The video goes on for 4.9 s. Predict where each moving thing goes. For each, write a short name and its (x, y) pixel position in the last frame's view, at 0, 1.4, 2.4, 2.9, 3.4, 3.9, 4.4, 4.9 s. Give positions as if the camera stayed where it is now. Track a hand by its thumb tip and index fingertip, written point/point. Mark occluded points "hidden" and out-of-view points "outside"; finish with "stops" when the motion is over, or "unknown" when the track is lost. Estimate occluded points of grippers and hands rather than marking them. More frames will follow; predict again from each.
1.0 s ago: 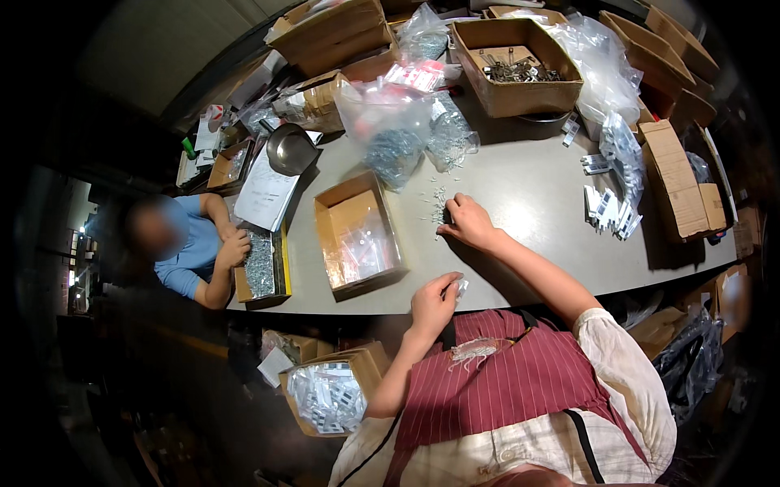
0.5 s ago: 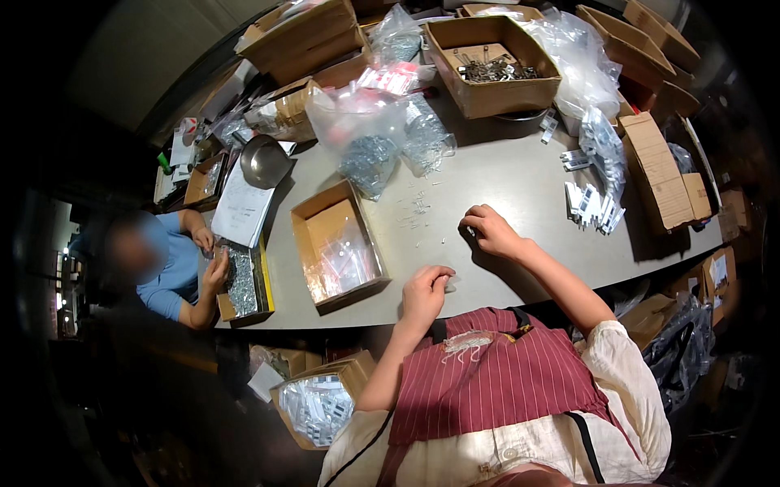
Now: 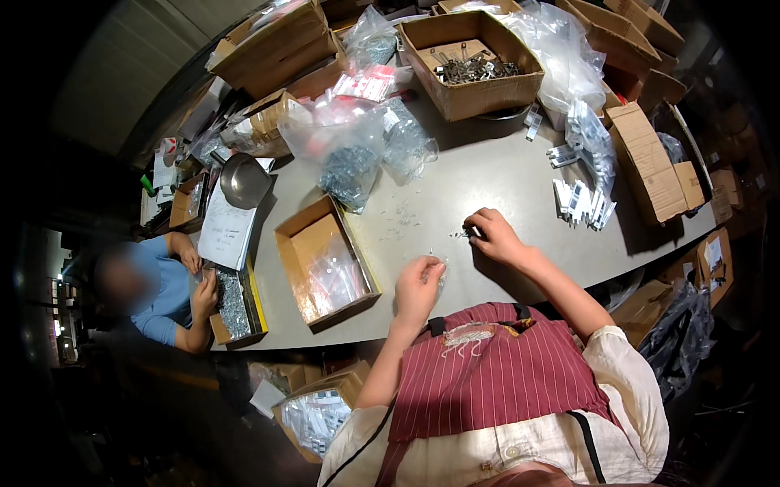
small clear plastic bag: (439, 273) (481, 268) (483, 263) (495, 253) (484, 256) (486, 259) (492, 256) (501, 252)
handful of small screws: (468, 233) (498, 240) (502, 238) (507, 239) (499, 243) (493, 251) hidden hidden
bunch of white metal brackets: hidden hidden hidden hidden hidden hidden (535, 209) (516, 228)
left hand: (441, 269)/(438, 269) (481, 275)/(481, 257) (486, 268)/(486, 258) (500, 263)/(499, 250) (492, 262)/(489, 249) (493, 263)/(490, 250) (499, 258)/(497, 249) (503, 251)/(501, 242)
right hand: (475, 238)/(468, 226) (503, 293)/(481, 276) (506, 247)/(506, 235) (511, 239)/(505, 230) (509, 250)/(503, 234) (506, 246)/(502, 233) (517, 244)/(531, 211) (522, 227)/(531, 217)

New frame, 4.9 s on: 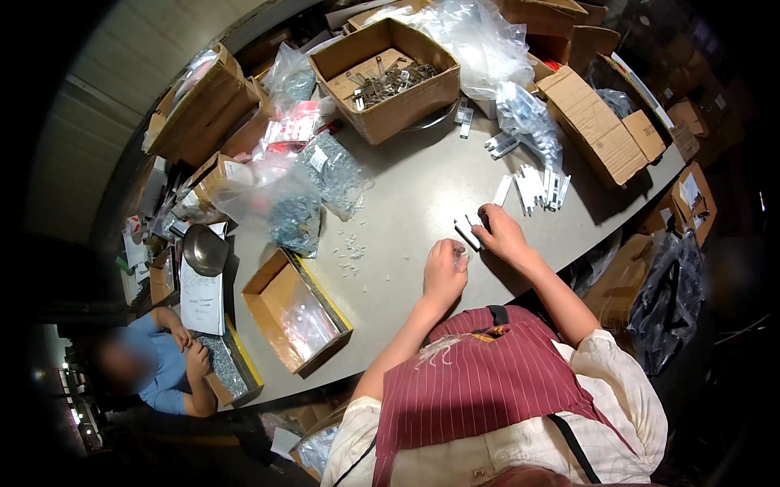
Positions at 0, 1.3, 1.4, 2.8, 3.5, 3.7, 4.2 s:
small clear plastic bag: (459, 259) (450, 237) (449, 239) (438, 247) (436, 234) (440, 242) (439, 246)
bunch of white metal brackets: (470, 230) (462, 234) (462, 234) (461, 230) (459, 245) (465, 251) (463, 253)
left hand: (461, 258)/(456, 249) (458, 241)/(451, 241) (457, 241)/(452, 242) (446, 253)/(441, 243) (454, 238)/(444, 234) (456, 249)/(447, 236) (454, 249)/(444, 243)
right hand: (476, 228)/(483, 215) (467, 233)/(472, 228) (467, 231)/(472, 226) (477, 224)/(480, 215) (458, 241)/(458, 227) (464, 245)/(462, 237) (459, 248)/(462, 249)

